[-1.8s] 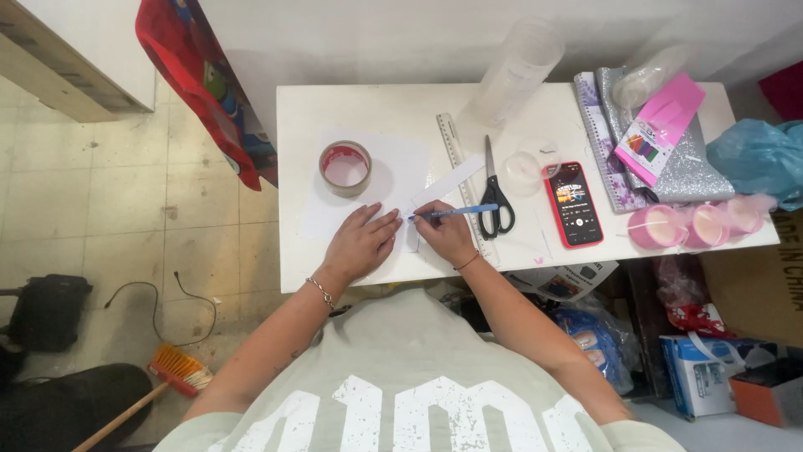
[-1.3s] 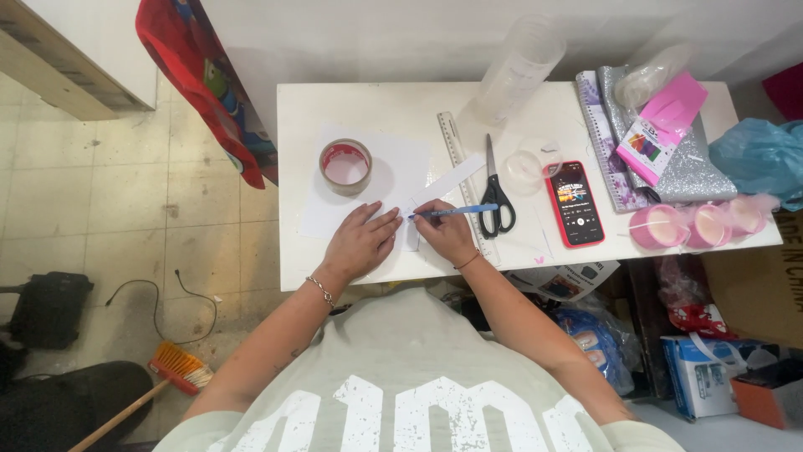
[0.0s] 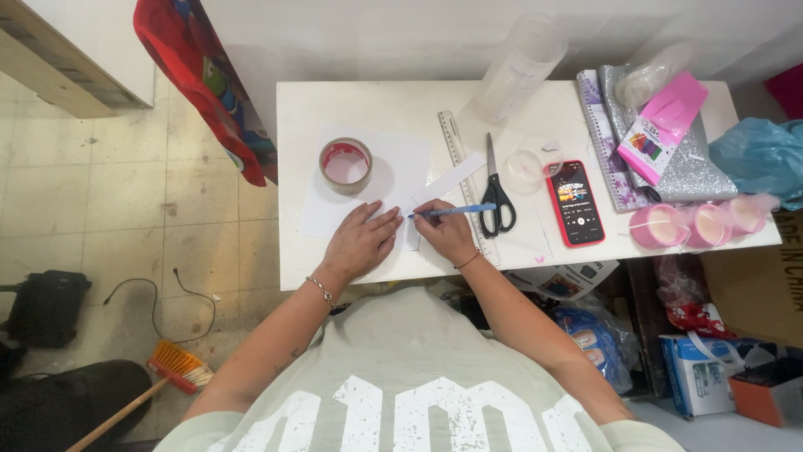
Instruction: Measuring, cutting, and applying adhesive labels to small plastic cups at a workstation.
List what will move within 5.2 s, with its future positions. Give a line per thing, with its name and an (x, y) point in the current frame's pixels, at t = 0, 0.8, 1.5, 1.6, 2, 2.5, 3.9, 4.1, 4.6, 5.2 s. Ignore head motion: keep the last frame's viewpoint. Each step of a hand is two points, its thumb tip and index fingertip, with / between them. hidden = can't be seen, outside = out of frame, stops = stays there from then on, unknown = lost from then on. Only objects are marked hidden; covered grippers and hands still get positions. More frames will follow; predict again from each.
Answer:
blue ballpoint pen: (452, 211) (456, 210) (459, 209) (459, 210) (465, 207) (438, 248) (474, 208) (472, 203) (460, 213) (462, 212)
right hand: (413, 214)/(417, 214) (417, 214)/(420, 214) (422, 211)/(422, 211) (419, 211)/(421, 212) (426, 205)/(426, 202) (429, 224)/(421, 207) (434, 203)/(434, 200) (434, 206)/(432, 203) (423, 210)/(424, 209) (423, 211)/(424, 211)

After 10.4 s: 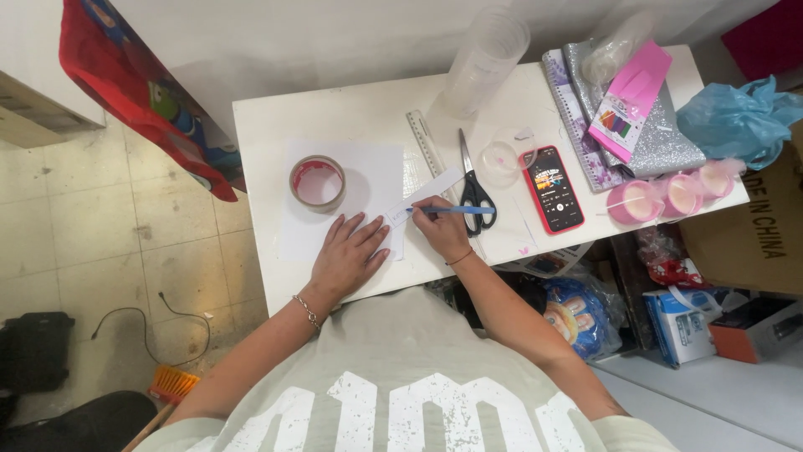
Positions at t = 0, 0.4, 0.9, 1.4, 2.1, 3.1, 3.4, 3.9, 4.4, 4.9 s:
blue ballpoint pen: (450, 210) (453, 207) (451, 208) (463, 201) (438, 178) (434, 197) stops
black-handled scissors: (472, 185) (472, 185) (472, 185) (472, 185) (472, 185) (468, 183) (463, 205) (440, 218) stops
white paper strip: (420, 196) (420, 196) (419, 196) (422, 196) (412, 177) (395, 174) (408, 148) (429, 176) (422, 180) (429, 178)
left hand: (386, 252)/(387, 229) (386, 251)/(388, 230) (386, 251)/(388, 229) (385, 243)/(386, 229) (397, 223)/(380, 199) (373, 199)/(379, 173) (390, 179)/(386, 173) (399, 184)/(398, 181) stops
right hand: (414, 209)/(414, 208) (417, 207)/(416, 206) (417, 205)/(417, 203) (426, 193)/(422, 195) (417, 199)/(428, 219) (479, 206)/(485, 203) (460, 221)/(465, 239) (444, 247)/(459, 255) (440, 243)/(454, 256) (439, 245)/(453, 260)

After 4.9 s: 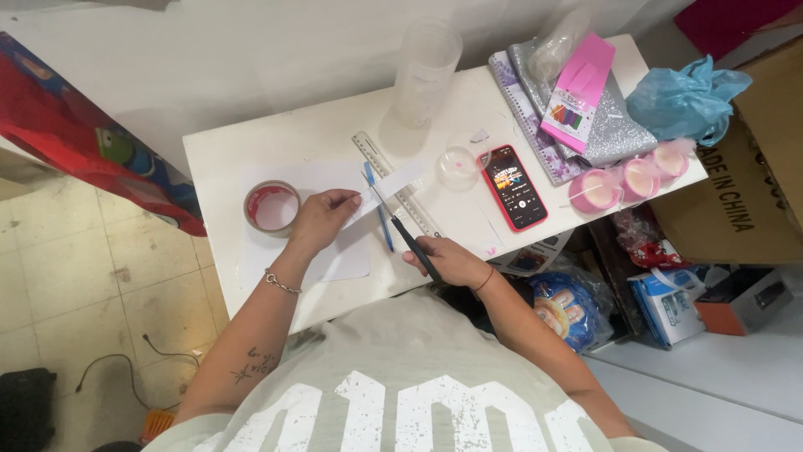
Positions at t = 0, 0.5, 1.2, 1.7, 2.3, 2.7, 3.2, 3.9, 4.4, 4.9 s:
white paper strip: (383, 190) (382, 195) (356, 192) (372, 178) (381, 189) (382, 188) (367, 196) (361, 189) stops
left hand: (358, 201)/(357, 198) (359, 202)/(359, 200) (343, 194)/(335, 178) (357, 190)/(354, 183) (366, 197)/(362, 193) (367, 198)/(364, 194) (362, 199)/(360, 194) (366, 196)/(361, 194) stops
right hand: (401, 255)/(419, 269) (400, 256)/(419, 270) (406, 253)/(411, 279) (393, 248)/(403, 268) (393, 242)/(406, 265) (394, 241)/(407, 266) (397, 244)/(406, 270) stops

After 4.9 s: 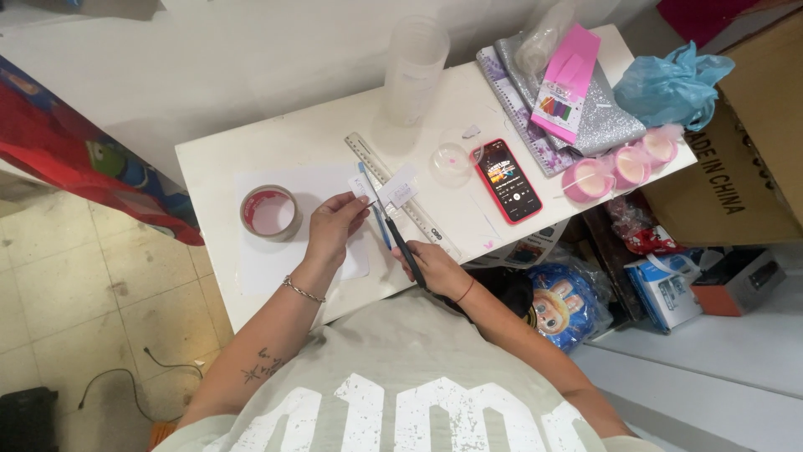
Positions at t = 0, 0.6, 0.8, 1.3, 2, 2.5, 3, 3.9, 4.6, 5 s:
black-handled scissors: (391, 226) (401, 223) (401, 225) (397, 228) (395, 232) (394, 233) (397, 230) (401, 227) (421, 203) (391, 216)
white paper strip: (359, 187) (361, 190) (356, 195) (353, 193) (355, 193) (361, 194) (364, 195) (366, 192) (373, 212) (347, 203)
left hand: (367, 199)/(360, 196) (362, 199)/(359, 196) (363, 200)/(361, 197) (357, 197)/(352, 195) (357, 191)/(356, 187) (362, 192)/(359, 192) (367, 194)/(363, 194) (367, 192)/(363, 193) (364, 216)/(360, 204) (348, 210)/(346, 199)
right hand: (392, 247)/(406, 271) (397, 241)/(407, 267) (398, 241)/(407, 268) (395, 245)/(404, 273) (394, 249)/(405, 275) (394, 252)/(404, 276) (396, 249)/(409, 273) (399, 243)/(413, 265) (428, 225)/(439, 225) (406, 236)/(416, 227)

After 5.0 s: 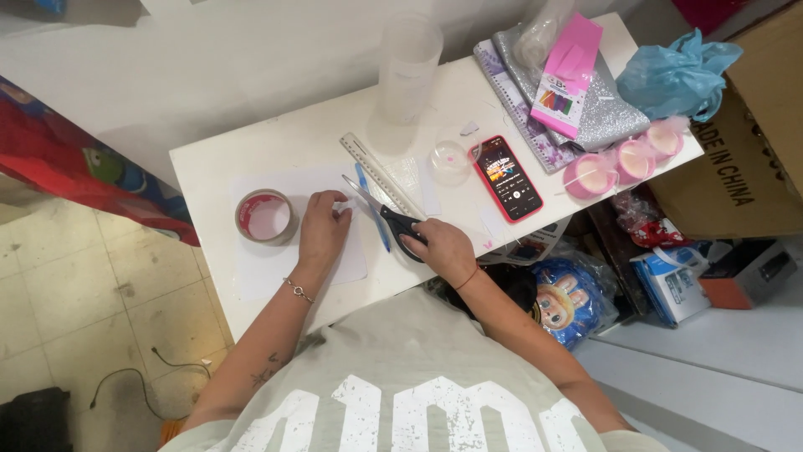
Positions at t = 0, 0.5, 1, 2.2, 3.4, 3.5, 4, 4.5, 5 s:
black-handled scissors: (389, 217) (381, 226) (372, 235) (366, 235) (396, 313) (396, 311) (377, 319) (373, 321) (381, 329)
roll of tape with red core: (266, 217) (266, 217) (261, 213) (315, 207) stops
left hand: (345, 212)/(343, 201) (341, 217)/(339, 209) (305, 225)/(295, 203) (288, 277)/(288, 276) (320, 329)/(314, 325) (320, 332)/(312, 328) (328, 333)/(311, 332) (329, 335)/(311, 333) (335, 347)/(318, 341)
right hand: (405, 238)/(415, 228) (394, 247)/(402, 240) (383, 258)/(394, 253) (382, 262)/(383, 260) (412, 331)/(437, 305) (410, 329)/(434, 305) (393, 336)/(418, 311) (389, 336)/(414, 312) (401, 335)/(419, 316)

